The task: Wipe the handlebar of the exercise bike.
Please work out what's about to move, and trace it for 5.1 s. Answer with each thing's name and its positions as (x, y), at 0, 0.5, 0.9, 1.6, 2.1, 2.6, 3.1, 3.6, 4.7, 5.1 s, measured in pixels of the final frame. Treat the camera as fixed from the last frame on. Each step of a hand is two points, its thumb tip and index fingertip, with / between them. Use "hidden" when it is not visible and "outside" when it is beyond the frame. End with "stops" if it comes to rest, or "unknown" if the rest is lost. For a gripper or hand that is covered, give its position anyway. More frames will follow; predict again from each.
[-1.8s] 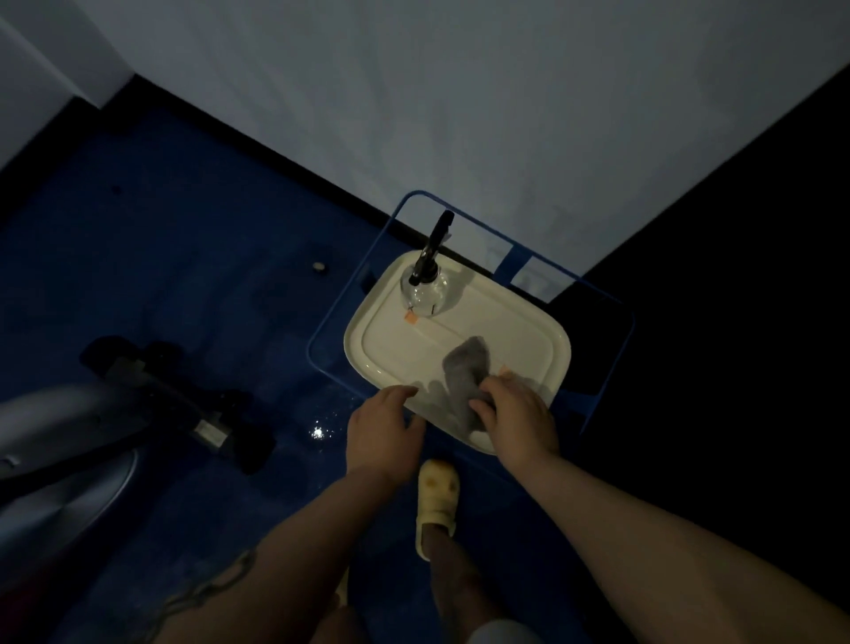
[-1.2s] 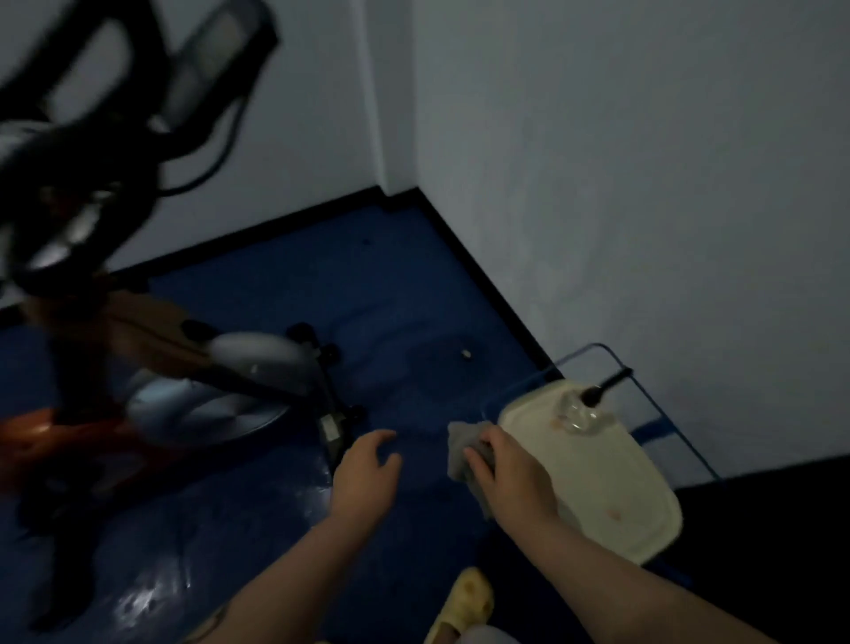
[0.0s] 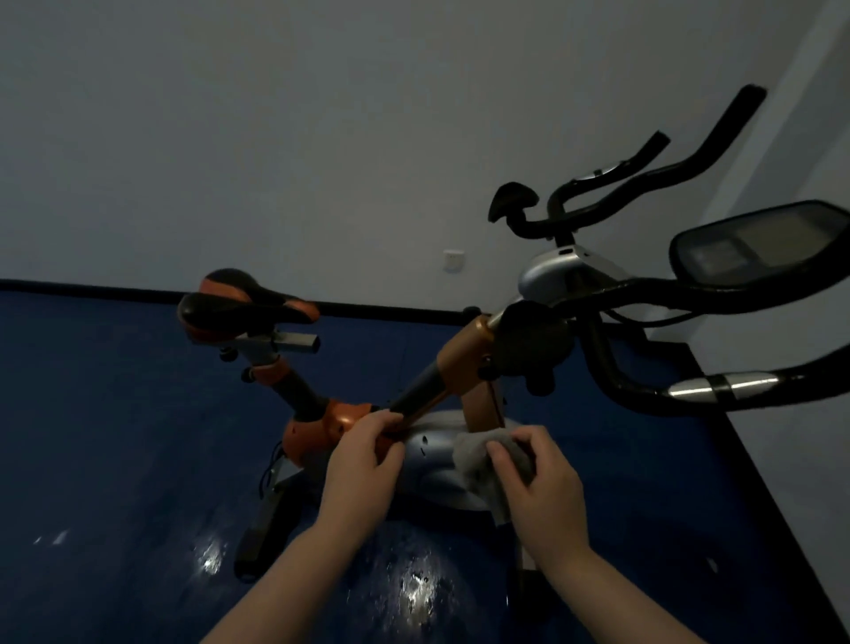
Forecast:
gray cleaning rag: (482, 465) (514, 341) (522, 324) (512, 326) (503, 343) (534, 335) (554, 329) (542, 362) (529, 320) (501, 350)
left hand: (400, 444)/(405, 416) (469, 326)/(486, 298) (486, 319)/(503, 297) (498, 313)/(520, 306) (494, 310)/(516, 307) (517, 301)/(536, 296) (512, 314)/(532, 298) (513, 314)/(531, 298) (509, 316)/(526, 299) (494, 328)/(508, 307)
right hand: (494, 450)/(501, 451) (540, 321)/(551, 323) (536, 319)/(539, 309) (502, 352)/(508, 336) (508, 355)/(506, 333) (546, 294)/(557, 288) (559, 306)/(576, 321) (555, 333)/(570, 352) (525, 342)/(529, 326) (489, 346)/(489, 336)

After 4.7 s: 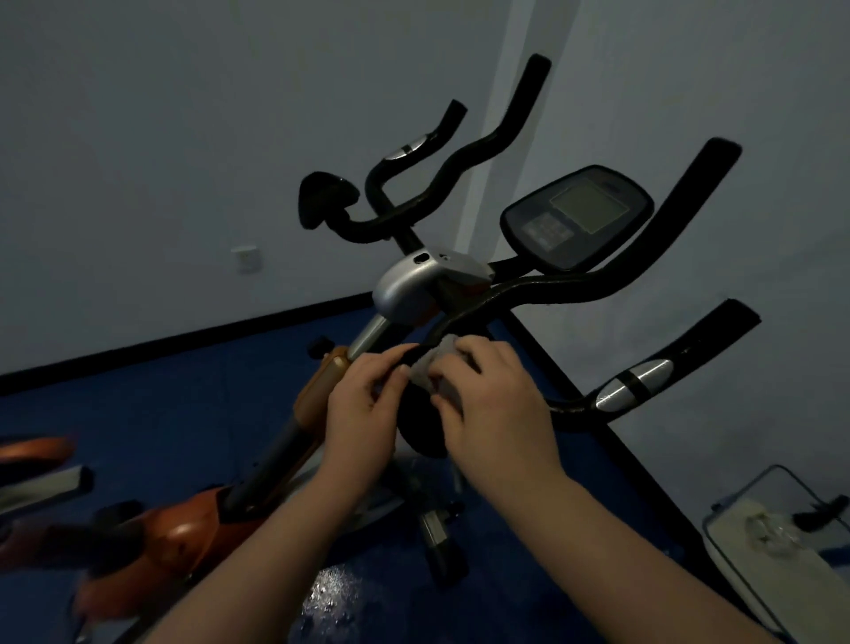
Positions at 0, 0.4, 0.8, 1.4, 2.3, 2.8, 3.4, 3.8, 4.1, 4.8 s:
gray cleaning rag: (433, 369) (416, 423) (546, 406) (502, 364) (543, 437) (611, 365) (638, 345) (682, 318) (686, 306) (658, 334)
left hand: (403, 369)/(419, 342) (391, 391)/(398, 356) (438, 366)/(450, 332) (453, 338)/(467, 336) (465, 342)/(484, 337) (545, 351)/(557, 347) (550, 360)/(557, 354) (547, 359)/(558, 354) (544, 355)/(553, 351) (543, 351)/(550, 347)
right hand: (440, 400)/(437, 378) (403, 428)/(395, 410) (529, 354)/(517, 345) (492, 362)/(500, 340) (540, 406)/(538, 370) (635, 347)/(625, 352) (647, 357)/(622, 350) (685, 322)/(665, 327) (720, 279)/(701, 287) (683, 330)/(665, 316)

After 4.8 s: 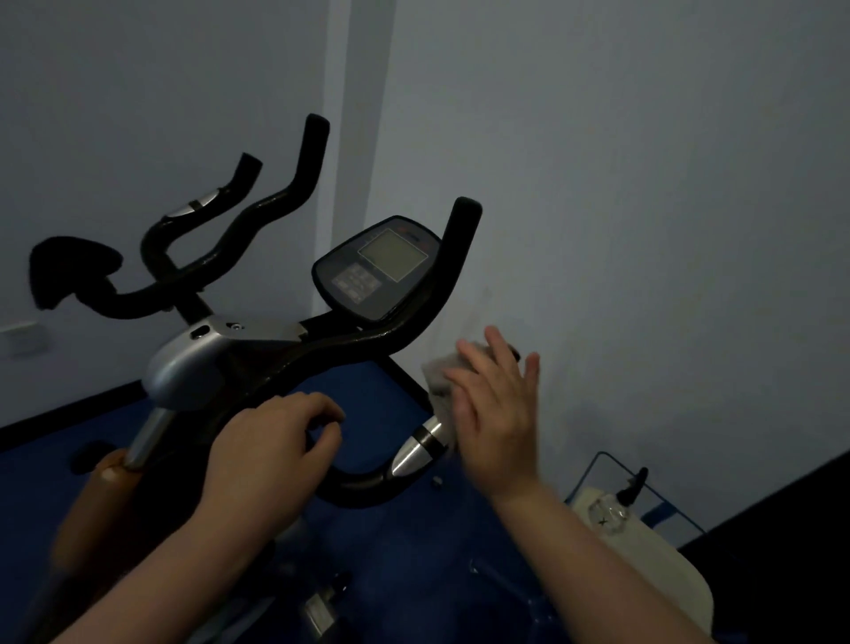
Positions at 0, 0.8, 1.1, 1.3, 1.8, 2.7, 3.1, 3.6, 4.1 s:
gray cleaning rag: (444, 382) (312, 477) (284, 441) (307, 467) (301, 480) (396, 427) (413, 407) (474, 346) (485, 353)
left hand: (336, 422)/(345, 415) (203, 434)/(198, 451) (205, 435)/(193, 457) (207, 435)/(196, 459) (205, 436)/(201, 460) (337, 424)/(342, 407) (343, 433)/(349, 432) (343, 442)/(342, 449) (345, 443)/(342, 452)
right hand: (462, 376)/(448, 363) (307, 451)/(319, 431) (282, 421)/(287, 409) (299, 458)/(306, 428) (291, 423)/(305, 425) (408, 434)/(400, 423) (428, 409)/(414, 401) (495, 342)/(507, 319) (508, 348)/(513, 331)

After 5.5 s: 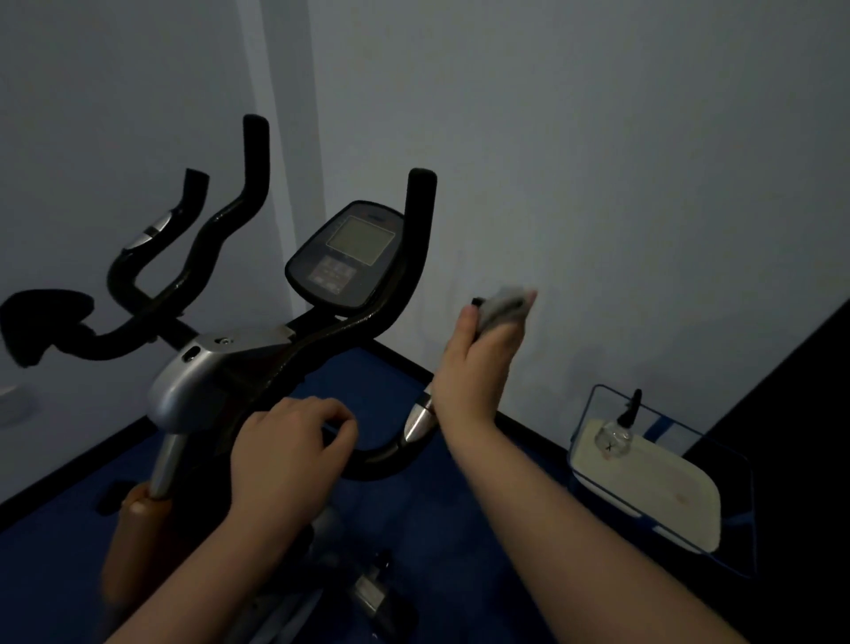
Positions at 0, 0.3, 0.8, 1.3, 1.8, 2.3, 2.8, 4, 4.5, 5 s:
gray cleaning rag: (502, 311) (410, 384) (336, 461) (291, 423) (222, 420) (263, 368) (350, 340) (259, 364) (365, 315) (396, 260)
left hand: (348, 420)/(351, 424) (346, 417)/(351, 421) (214, 440)/(224, 433) (206, 438)/(218, 442) (183, 465)/(218, 469) (175, 451)/(211, 437) (211, 424)/(221, 411) (238, 374)/(250, 360) (322, 293)/(335, 291) (343, 306)/(349, 321)
right hand: (470, 309)/(526, 290) (406, 380)/(414, 372) (352, 473)/(337, 421) (291, 440)/(288, 392) (231, 442)/(199, 433) (270, 372)/(259, 364) (331, 319)/(327, 308) (251, 381)/(236, 359) (353, 265)/(344, 256) (387, 260)/(370, 258)

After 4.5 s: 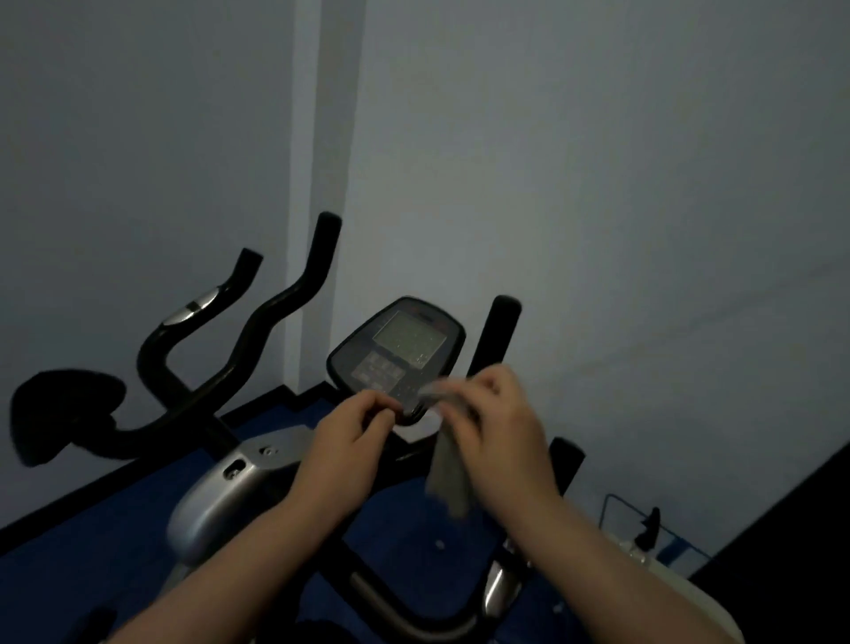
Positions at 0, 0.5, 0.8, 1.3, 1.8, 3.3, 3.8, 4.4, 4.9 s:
gray cleaning rag: (449, 454) (475, 389) (493, 337) (475, 323) (457, 400) (376, 487) (343, 532) (388, 552) (300, 512)
left hand: (391, 415)/(410, 417) (410, 430)/(415, 447) (414, 432)/(415, 454) (412, 435)/(411, 457) (414, 438)/(415, 453) (313, 524)/(324, 504) (242, 611)/(276, 587) (255, 599)/(279, 592) (269, 606)/(275, 585)
right hand: (440, 397)/(428, 384) (466, 387)/(447, 383) (502, 326)/(507, 316) (467, 367)/(457, 363) (445, 409)/(435, 410) (381, 491)/(364, 459) (341, 551)/(315, 533) (359, 540)/(344, 539) (276, 524)/(281, 499)

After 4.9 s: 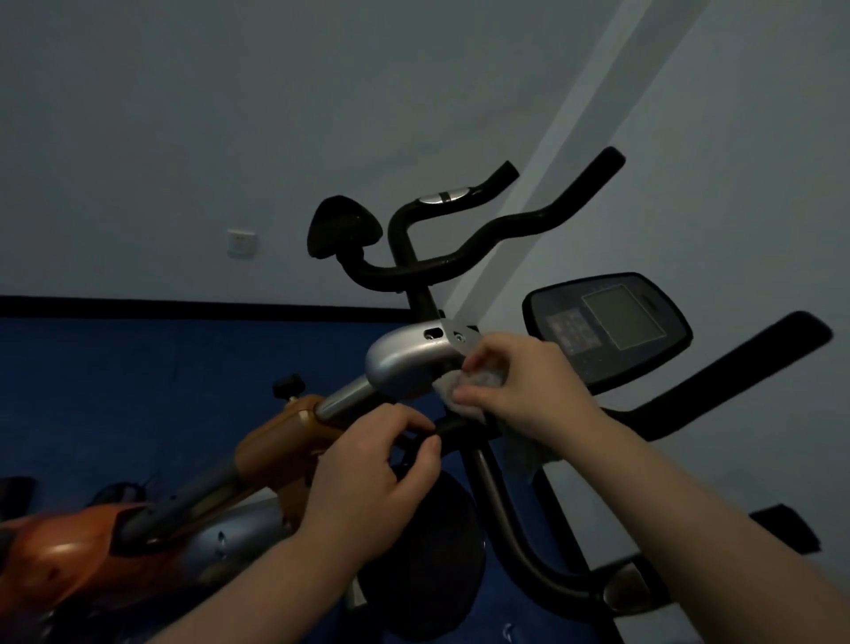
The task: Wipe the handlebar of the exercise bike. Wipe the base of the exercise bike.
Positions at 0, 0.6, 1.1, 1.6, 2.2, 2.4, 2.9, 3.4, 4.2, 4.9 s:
gray cleaning rag: (473, 396) (450, 390) (450, 395) (517, 511) (550, 586) outside outside outside hidden outside
left hand: (436, 442)/(439, 433) (433, 445)/(438, 436) (435, 446)/(437, 441) (432, 498)/(427, 449) (413, 635)/(385, 526) outside/(346, 609) outside outside unknown
right hand: (452, 392)/(463, 376) (441, 385)/(466, 380) (448, 392)/(452, 381) (514, 511)/(511, 490) (530, 628)/(537, 609) outside outside outside unknown

